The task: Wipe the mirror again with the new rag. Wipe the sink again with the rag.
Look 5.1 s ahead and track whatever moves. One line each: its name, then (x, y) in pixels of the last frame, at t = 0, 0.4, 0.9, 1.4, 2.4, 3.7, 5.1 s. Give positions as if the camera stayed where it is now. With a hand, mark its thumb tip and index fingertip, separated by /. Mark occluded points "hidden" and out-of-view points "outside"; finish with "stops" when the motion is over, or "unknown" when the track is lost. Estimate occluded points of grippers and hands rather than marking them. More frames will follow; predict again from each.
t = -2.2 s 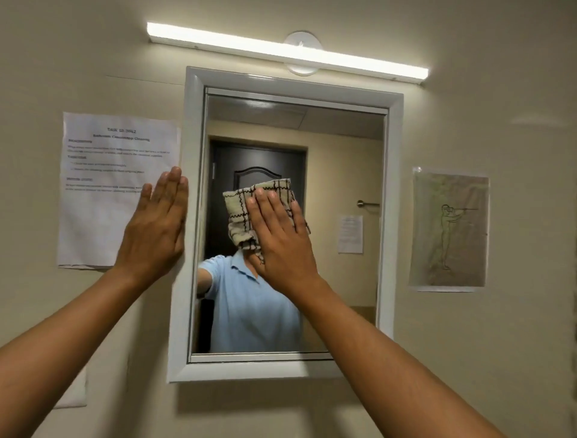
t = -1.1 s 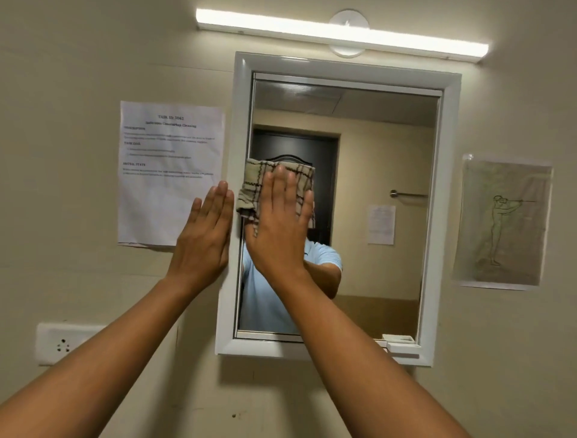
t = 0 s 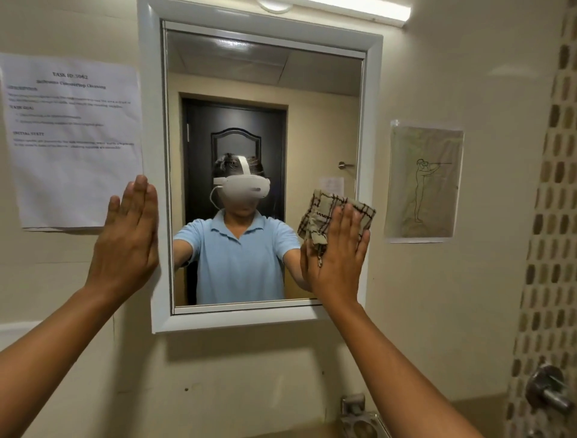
beige checkered rag: (337, 224) (265, 226) (194, 262) (315, 251) (194, 297) outside outside
left hand: (152, 228)/(148, 185) (153, 237)/(150, 197) (158, 263)/(149, 222) (156, 269)/(149, 230) (161, 299)/(152, 257) outside/(187, 420) outside
right hand: (311, 239)/(342, 210) (236, 250)/(264, 210) (184, 294)/(186, 248) (295, 271)/(314, 232) (189, 331)/(181, 287) outside outside

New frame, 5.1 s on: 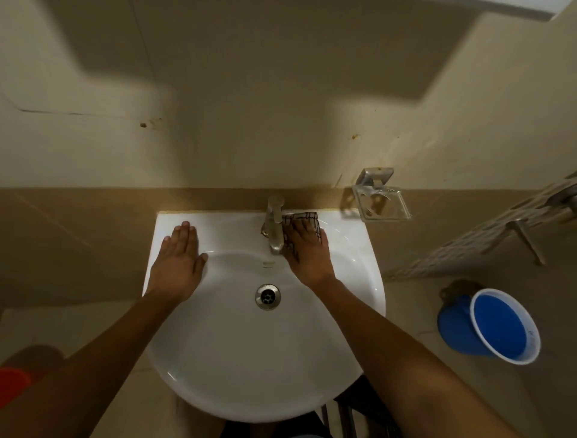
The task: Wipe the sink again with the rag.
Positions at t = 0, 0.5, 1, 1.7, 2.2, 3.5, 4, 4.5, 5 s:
beige checkered rag: (302, 229) (347, 230) (339, 231) (274, 254) (219, 236) (173, 240) (153, 345) (262, 412) (261, 410)
left hand: (204, 253)/(190, 230) (201, 254)/(191, 231) (195, 256)/(190, 231) (183, 254)/(176, 229) (171, 256)/(164, 233) (141, 276)/(159, 267) (131, 349)/(146, 336) (172, 380)/(175, 364) (177, 380)/(167, 367)
right hand: (284, 246)/(286, 226) (335, 244)/(343, 221) (325, 237)/(339, 220) (264, 268)/(270, 245) (210, 254)/(218, 230) (151, 254)/(161, 228) (145, 369)/(146, 330) outside/(256, 391) (261, 420)/(257, 383)

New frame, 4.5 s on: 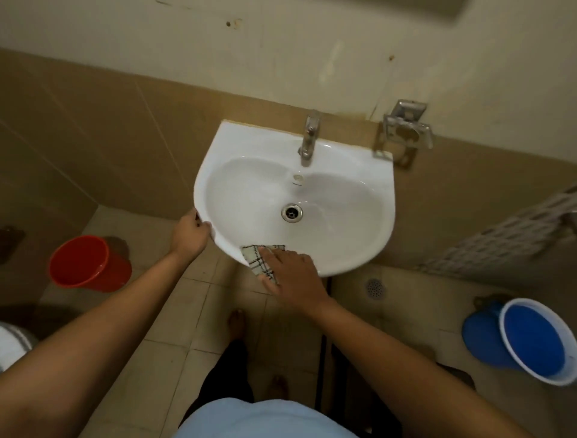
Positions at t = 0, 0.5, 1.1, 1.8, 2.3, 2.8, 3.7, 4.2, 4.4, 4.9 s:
beige checkered rag: (264, 260) (264, 259) (309, 263) (369, 205) (326, 197) (346, 223) (283, 241) (335, 213) (341, 209) (300, 192)
left hand: (207, 225)/(211, 219) (209, 226)/(205, 217) (213, 208)/(198, 193) (213, 189)/(201, 166) (215, 184)/(201, 161) (211, 188)/(200, 159) stops
right hand: (261, 274)/(263, 249) (262, 261)/(265, 244) (299, 262)/(306, 256) (360, 217)/(369, 186) (336, 201)/(317, 194) (335, 229)/(343, 215) (279, 247)/(284, 231) (332, 221)/(336, 203) (346, 205)/(355, 208) (303, 185)/(317, 186)

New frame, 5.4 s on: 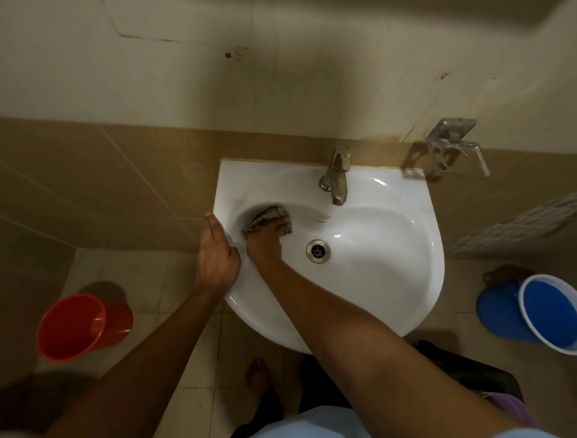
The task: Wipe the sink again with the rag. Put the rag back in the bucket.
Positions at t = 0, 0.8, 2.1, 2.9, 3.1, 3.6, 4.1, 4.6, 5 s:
beige checkered rag: (268, 221) (351, 255) (354, 334) (382, 337) (385, 340) (402, 338) (455, 329) (574, 430) outside
left hand: (228, 247)/(208, 215) (233, 239)/(208, 213) (243, 233)/(207, 218) (367, 320)/(381, 299) (375, 331)/(382, 306) (394, 359)/(395, 318) (437, 311)/(461, 307) outside/(564, 420) outside
right hand: (258, 230)/(284, 226) (349, 277)/(346, 247) (349, 355)/(342, 321) (423, 325)/(370, 311) (443, 317)/(389, 317) (422, 347)/(407, 315) (462, 334)/(474, 311) outside outside

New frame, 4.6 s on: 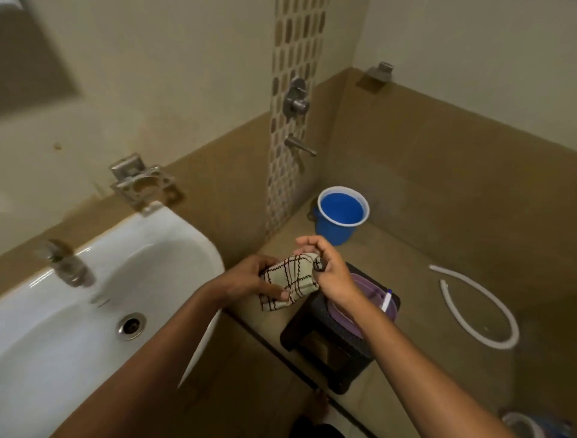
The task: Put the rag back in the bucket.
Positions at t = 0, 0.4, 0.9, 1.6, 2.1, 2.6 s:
beige checkered rag: (290, 280) (346, 280) (366, 284) (348, 292) stops
left hand: (285, 297)/(289, 279) (354, 284)/(346, 285) (363, 292)/(359, 292) (329, 286)/(325, 280) (330, 293)/(330, 293) (330, 294)/(331, 293)
right hand: (300, 271)/(295, 244) (354, 278)/(342, 275) (372, 283)/(366, 282) (355, 293)/(356, 294) (349, 292)/(353, 292) (335, 303)/(344, 293)

